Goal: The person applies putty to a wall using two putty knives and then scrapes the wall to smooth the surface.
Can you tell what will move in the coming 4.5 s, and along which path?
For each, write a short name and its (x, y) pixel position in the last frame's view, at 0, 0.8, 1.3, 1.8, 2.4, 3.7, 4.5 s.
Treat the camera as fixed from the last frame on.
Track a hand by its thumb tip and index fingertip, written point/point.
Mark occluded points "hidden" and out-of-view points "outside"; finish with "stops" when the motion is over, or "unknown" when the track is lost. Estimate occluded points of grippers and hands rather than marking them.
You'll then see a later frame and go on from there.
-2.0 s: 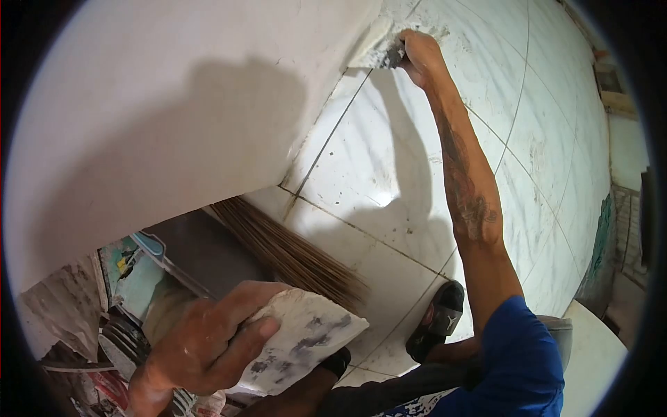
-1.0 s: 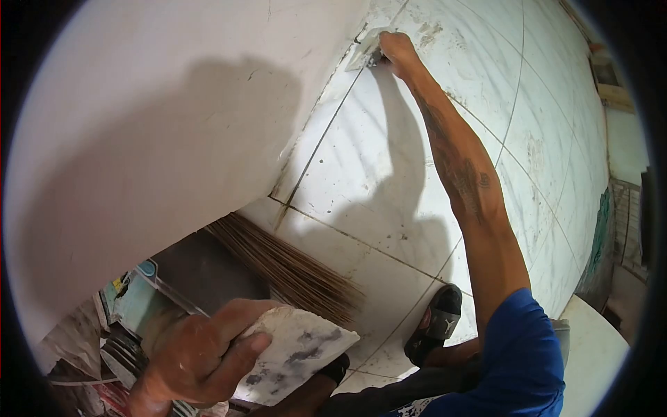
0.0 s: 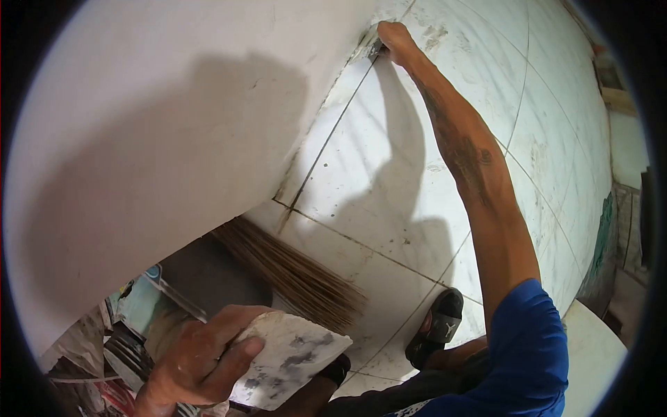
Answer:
putty-covered metal scraper blade: (285, 358) (295, 371) (306, 385) (297, 393) (297, 403) outside outside
metal putty knife with black grip: (368, 45) (346, 73) (362, 77) (318, 99) (314, 137) (296, 173) (293, 158)
left hand: (258, 343)/(264, 323) (269, 358)/(277, 334) (274, 376)/(282, 352) (265, 384)/(274, 359) (267, 396)/(272, 377) outside/(292, 402) outside/(302, 407)
right hand: (374, 25)/(368, 30) (351, 56)/(349, 64) (380, 65)/(374, 69) (323, 78)/(317, 91) (321, 125)/(319, 133) (316, 155)/(306, 162) (297, 138)/(292, 144)

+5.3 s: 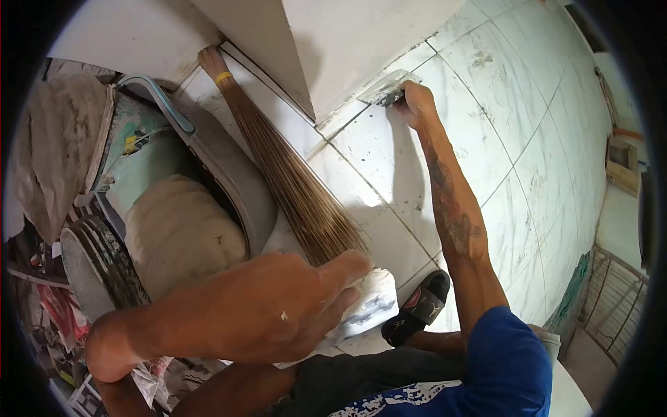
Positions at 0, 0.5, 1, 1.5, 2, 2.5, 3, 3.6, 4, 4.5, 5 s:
putty-covered metal scraper blade: (362, 303) (359, 299) (362, 273) (373, 262) (387, 249) (385, 242) (398, 227) (385, 229) (392, 153) (418, 120) (399, 141)
metal putty knife with black grip: (387, 90) (405, 60) (400, 60) (421, 53) (445, 38) (424, 39) (442, 50) (437, 30) (485, 64) (460, 204) (449, 208)
left hand: (345, 307)/(348, 276) (347, 294)/(356, 261) (351, 265)/(360, 235) (357, 255)/(368, 228) (371, 241)/(381, 218) (364, 231)/(374, 204) (383, 206)/(384, 195) (366, 199)/(363, 188) (388, 97)/(384, 108) (417, 82)/(427, 93) (403, 108)/(410, 100)
right hand: (401, 83)/(394, 84) (425, 53)/(417, 54) (409, 47)/(402, 51) (433, 46)/(427, 49) (461, 32)/(452, 31) (433, 27)/(423, 30) (454, 44)/(449, 45) (449, 21)/(442, 24) (503, 76)/(501, 73) (455, 240)/(467, 219) (443, 238)/(449, 220)

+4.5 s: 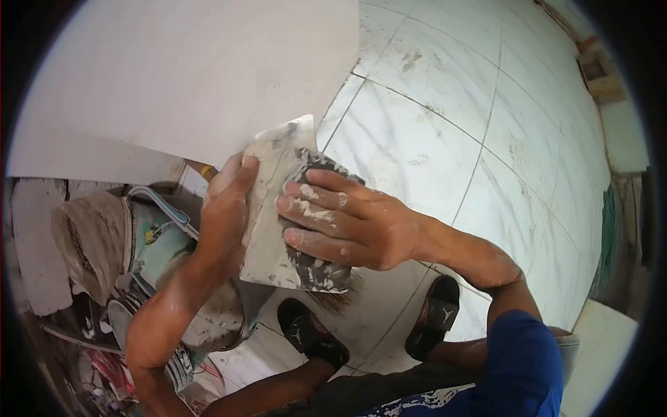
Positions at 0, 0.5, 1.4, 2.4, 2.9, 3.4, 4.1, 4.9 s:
putty-covered metal scraper blade: (273, 177) (272, 195) (237, 164) (291, 168) (291, 163) (274, 207) (261, 218) (264, 223)
metal putty knife with black grip: (302, 221) (324, 224) (343, 216) (319, 186) (354, 124) (350, 108) (339, 93) (350, 92)
left hand: (255, 158)/(278, 154) (254, 178)/(273, 163) (207, 158)/(202, 137) (289, 178)/(284, 153) (273, 173)/(272, 158) (256, 190)/(256, 181) (242, 201)/(244, 196) (246, 210)/(246, 203)
right hand: (330, 246)/(292, 230) (343, 248)/(317, 233) (355, 220)/(354, 217) (321, 193)/(322, 182) (375, 111)/(367, 113) (361, 100)/(359, 102) (341, 82)/(338, 87) (354, 80)/(347, 85)

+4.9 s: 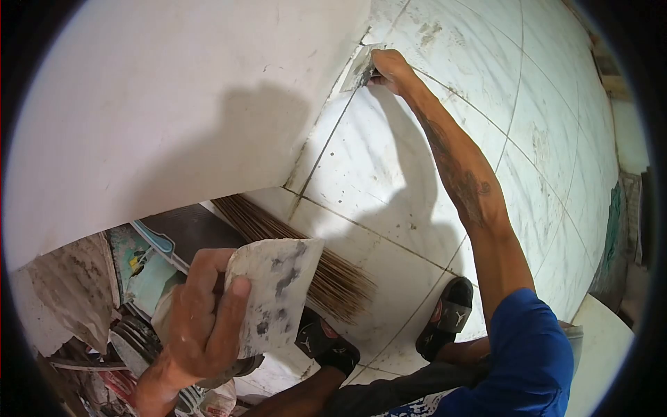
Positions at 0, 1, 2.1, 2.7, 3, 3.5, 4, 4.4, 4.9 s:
putty-covered metal scraper blade: (271, 295) (266, 294) (273, 300) (266, 316) (271, 322) (260, 332) (269, 331) (263, 316) (269, 317)
metal putty knife with black grip: (363, 68) (368, 64) (348, 90) (328, 69) (349, 87) (321, 110) (361, 68) (350, 76) (348, 40)
left hand: (242, 282)/(240, 264) (234, 283)/(235, 266) (240, 290)/(242, 275) (234, 310)/(235, 289) (239, 314)/(239, 291) (225, 322)/(230, 304) (234, 321)/(236, 300) (230, 309)/(232, 291) (235, 311)/(236, 290)
right hand: (368, 54)/(359, 60) (377, 46)/(369, 53) (358, 75)/(352, 85) (334, 52)/(326, 58) (361, 73)/(356, 82) (324, 91)/(318, 100) (375, 50)/(364, 58) (356, 61)/(349, 66) (359, 22)/(348, 32)

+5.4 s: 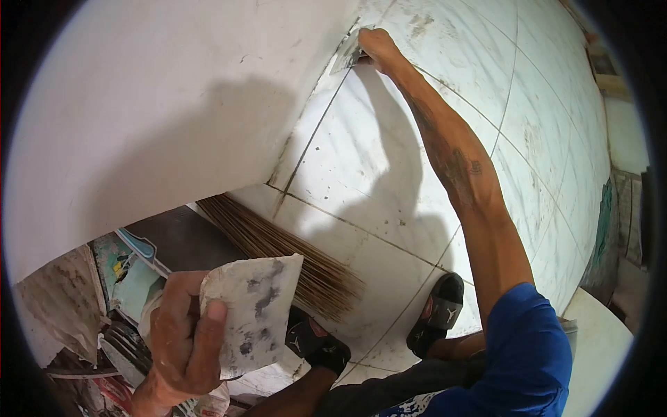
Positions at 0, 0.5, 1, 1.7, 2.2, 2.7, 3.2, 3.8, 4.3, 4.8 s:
putty-covered metal scraper blade: (249, 313) (250, 310) (257, 262) (266, 259) (266, 244) (293, 247) (308, 235) (295, 234) (269, 270) (241, 303)
metal putty knife with black grip: (348, 51) (336, 27) (386, 91) (354, 301) (389, 188) (358, 204) (388, 254) (373, 166) (364, 110) (347, 69)
left hand: (215, 303)/(215, 283) (217, 301)/(217, 282) (216, 227)/(240, 211) (250, 240)/(269, 203) (224, 218)/(224, 184) (281, 212)/(279, 190) (307, 207)/(314, 212) (291, 207)/(292, 204) (266, 240)/(253, 208) (225, 294)/(219, 262)
right hand: (356, 33)/(347, 39) (345, 4)/(335, 15) (422, 80)/(404, 73) (368, 321)/(340, 346) (435, 209)/(402, 186) (414, 217)/(380, 202) (427, 250)/(400, 236) (387, 150)/(381, 152) (377, 97)/(370, 97) (357, 60)/(357, 62)

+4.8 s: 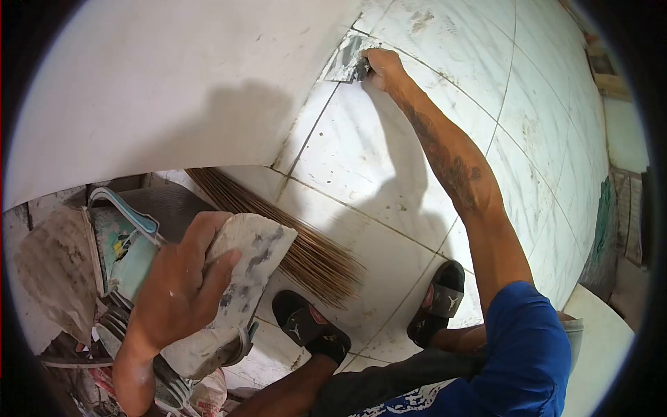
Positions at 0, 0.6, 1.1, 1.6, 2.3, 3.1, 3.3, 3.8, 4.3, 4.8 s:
putty-covered metal scraper blade: (245, 267) (238, 279) (240, 279) (241, 282) (247, 279) (258, 280) (259, 276) (251, 275) (261, 277) (268, 269)
metal putty knife with black grip: (350, 59) (333, 43) (349, 54) (332, 45) (346, 58) (323, 26) (355, 37) (335, 58) (321, 33) (347, 62)
left hand: (228, 257)/(224, 224) (223, 269)/(220, 240) (224, 269)/(222, 238) (226, 274)/(222, 242) (235, 273)/(229, 240) (245, 274)/(240, 237) (245, 273)/(241, 232) (240, 277)/(234, 232) (247, 275)/(244, 233) (256, 266)/(252, 232)
right hand: (360, 51)/(360, 53) (341, 24)/(333, 30) (358, 42)/(351, 45) (337, 26)/(330, 33) (358, 42)/(348, 47) (337, 1)/(327, 12) (370, 15)/(360, 23) (343, 42)/(334, 48) (329, 8)/(319, 18) (362, 53)/(359, 58)

